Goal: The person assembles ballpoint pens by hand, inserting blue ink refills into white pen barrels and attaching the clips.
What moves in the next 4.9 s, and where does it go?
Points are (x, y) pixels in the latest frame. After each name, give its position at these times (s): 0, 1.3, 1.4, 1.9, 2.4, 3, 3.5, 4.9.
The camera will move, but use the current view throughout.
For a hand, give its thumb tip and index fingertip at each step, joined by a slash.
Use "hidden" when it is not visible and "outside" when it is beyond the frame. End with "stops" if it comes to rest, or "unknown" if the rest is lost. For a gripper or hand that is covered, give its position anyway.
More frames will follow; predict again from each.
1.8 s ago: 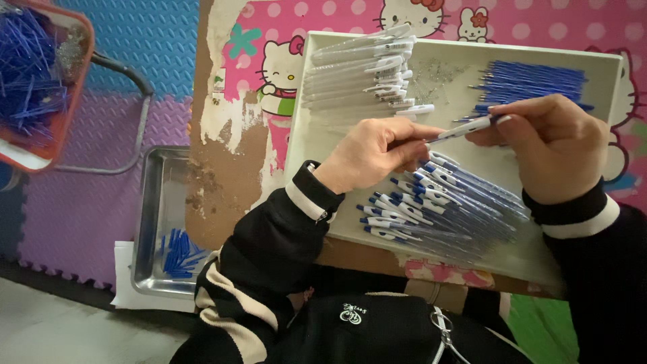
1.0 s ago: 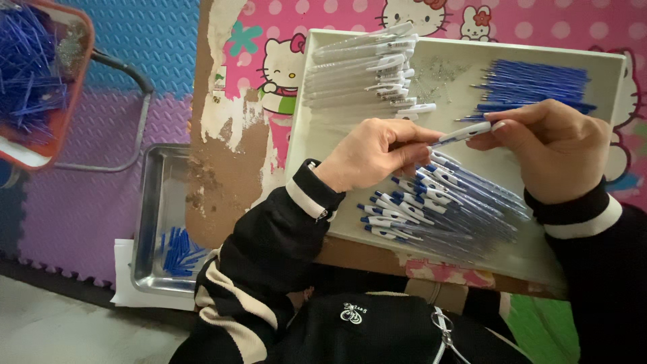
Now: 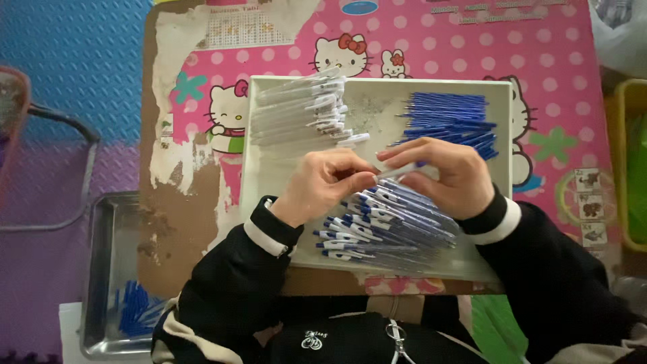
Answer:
white and clear pen with blue button: (389, 173) (427, 200) (427, 200) (427, 200) (427, 200) (427, 200) (427, 200) (408, 195)
white and clear pen barrel: hidden hidden hidden (330, 133) (332, 137) (335, 142) (340, 144) (335, 143)
left hand: (379, 177)/(381, 175) (337, 161)/(331, 161) (339, 158)/(334, 158) (329, 140)/(331, 133) (337, 146)/(338, 128) (339, 145)/(343, 130) stops
right hand: (394, 178)/(387, 165) (415, 168)/(412, 164) (427, 140)/(426, 140) (434, 110)/(437, 108) (380, 131)/(394, 129) (390, 141)/(396, 141) (376, 145)/(381, 143) (372, 167)/(371, 166)

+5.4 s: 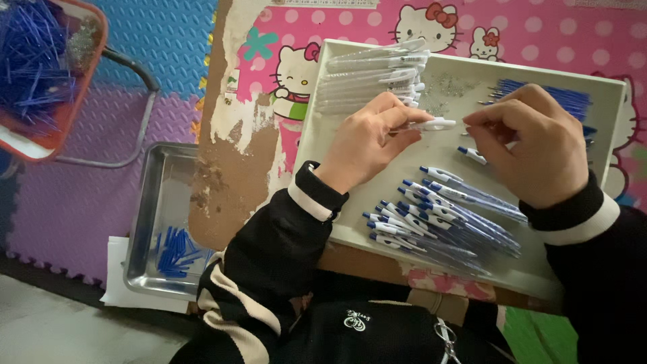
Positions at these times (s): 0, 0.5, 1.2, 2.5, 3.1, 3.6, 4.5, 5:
white and clear pen barrel: (414, 126) (418, 132) (418, 132) (414, 128) (423, 135) (426, 137) (425, 140) (427, 145)
blue ink refill: hidden hidden (544, 106) (493, 128) (496, 133) (444, 136) hidden hidden
left hand: (422, 133)/(430, 119) (423, 139)/(435, 121) (425, 141)/(435, 122) (423, 137)/(430, 120) (431, 143)/(442, 124) (433, 147)/(443, 127) (433, 150)/(444, 130) (435, 154)/(447, 138)
right hand: (475, 121)/(473, 123) (468, 135)/(472, 131) (545, 100)/(558, 102) (511, 120)/(517, 134) (502, 132)/(519, 120) (500, 142)/(497, 140) (496, 142)/(500, 143) (478, 148)/(480, 143)

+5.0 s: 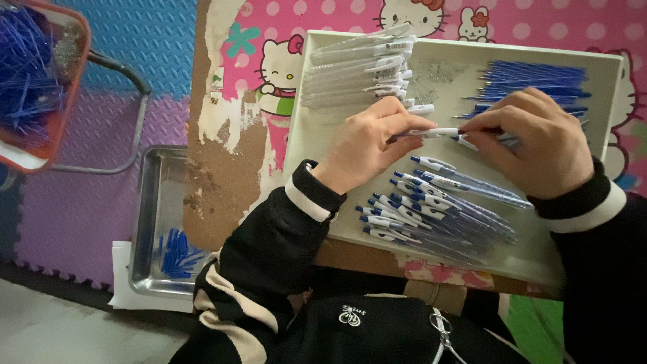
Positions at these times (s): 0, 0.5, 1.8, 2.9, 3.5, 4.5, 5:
white and clear pen barrel: (416, 133) (418, 127) (437, 131) (436, 138) stops
blue pen push button: (465, 132) (477, 119) (485, 116) hidden hidden hidden hidden
left hand: (423, 142)/(434, 125) (424, 136)/(435, 117) (422, 148)/(450, 116) (426, 154)/(444, 102) (427, 155)/(445, 105) (428, 157)/(446, 108) (430, 158)/(448, 111)
right hand: (468, 133)/(470, 128) (498, 112)/(503, 105) (483, 108)/(490, 112) (483, 119)/(488, 114) (485, 110)/(489, 114) (488, 112)/(485, 117) (482, 116)/(485, 120)

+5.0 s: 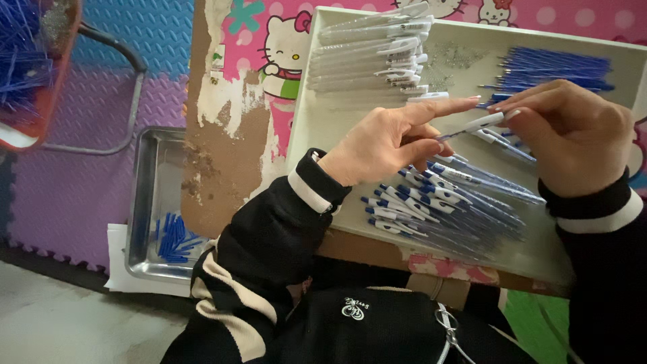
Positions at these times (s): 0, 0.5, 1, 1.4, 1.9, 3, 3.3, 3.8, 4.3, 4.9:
white and clear pen with blue button: (513, 149) (513, 149) (513, 149) (513, 149) (501, 181) (496, 184) stops
white and clear pen barrel: (458, 131) (459, 128) (512, 117) (517, 144) (507, 178) (507, 185) stops
left hand: (446, 151)/(469, 100) (444, 141)/(461, 126) (450, 145)/(468, 110) (408, 96)/(407, 93) (408, 120)/(404, 103) (408, 100)/(415, 83) (414, 99)/(423, 83) stops
right hand: (504, 108)/(506, 112) (511, 102)/(509, 108) (500, 131)/(499, 115) (490, 141)/(482, 115) (476, 178)/(457, 148) (558, 76)/(557, 92) (494, 53)/(495, 60) (486, 61)/(487, 61) (479, 72)/(478, 69) (466, 75)/(469, 66)

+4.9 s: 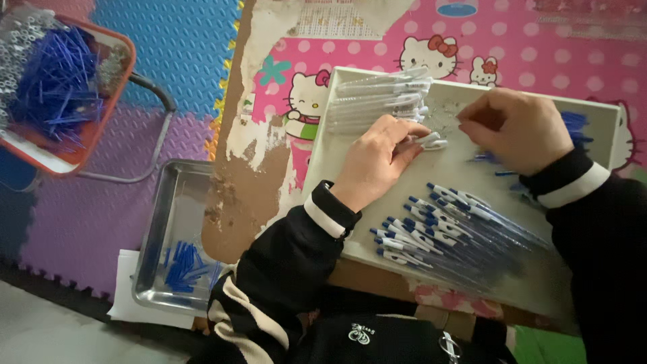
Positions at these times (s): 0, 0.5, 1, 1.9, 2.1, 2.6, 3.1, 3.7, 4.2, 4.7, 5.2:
small metal spring: (458, 120) (467, 106) (444, 132) (443, 145) (438, 147) (435, 149) (434, 157) (439, 146) stops
left hand: (419, 146)/(426, 134) (418, 144)/(425, 131) (429, 149)/(422, 122) (427, 145)/(422, 140) (429, 147)/(421, 140) (425, 144)/(402, 156) (425, 143)/(399, 158) (431, 153)/(425, 142) (429, 149)/(424, 141) (430, 149)/(424, 147) (430, 150)/(427, 148)
right hand: (462, 125)/(464, 117) (472, 109)/(477, 107) (454, 134)/(449, 133) (448, 144)/(448, 147) (441, 147)/(446, 156) (442, 156)/(441, 151) (439, 162)/(440, 158) (443, 148)/(443, 147) (445, 150)/(437, 129) (441, 153)/(445, 151) (442, 152)/(448, 151)

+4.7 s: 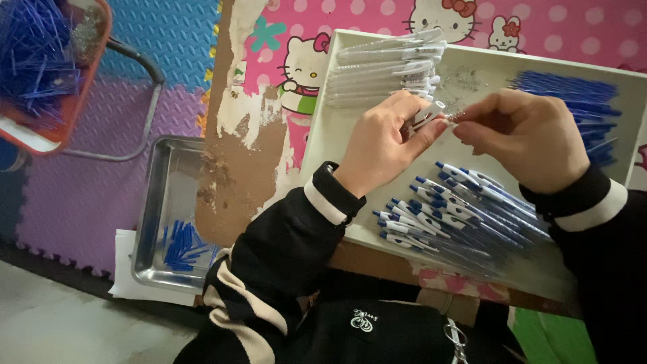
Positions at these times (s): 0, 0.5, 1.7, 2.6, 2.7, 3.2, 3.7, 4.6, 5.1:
white and clear pen barrel: (420, 119) (422, 121) (421, 119) (427, 129) (428, 128) (432, 129) (440, 114) (447, 123) (442, 128)
blue ink refill: hidden hidden hidden hidden hidden hidden (538, 100) (520, 117) (512, 124)
small metal spring: (451, 118) (454, 120) (458, 114) (477, 105) (475, 107) hidden hidden hidden hidden
left hand: (444, 125)/(437, 121) (444, 125)/(440, 123) (444, 125)/(440, 119) (447, 135)/(445, 116) (448, 135)/(445, 116) (447, 136)/(462, 102) (444, 125)/(461, 90) (446, 133)/(461, 112) (441, 134)/(458, 113)
right hand: (454, 128)/(459, 127) (456, 127)/(463, 127) (461, 116)/(468, 120) (487, 108)/(487, 108) (484, 109)/(484, 114) (537, 89)/(508, 88) (550, 97)/(554, 91) (546, 107)/(548, 121) (531, 112)/(545, 129)

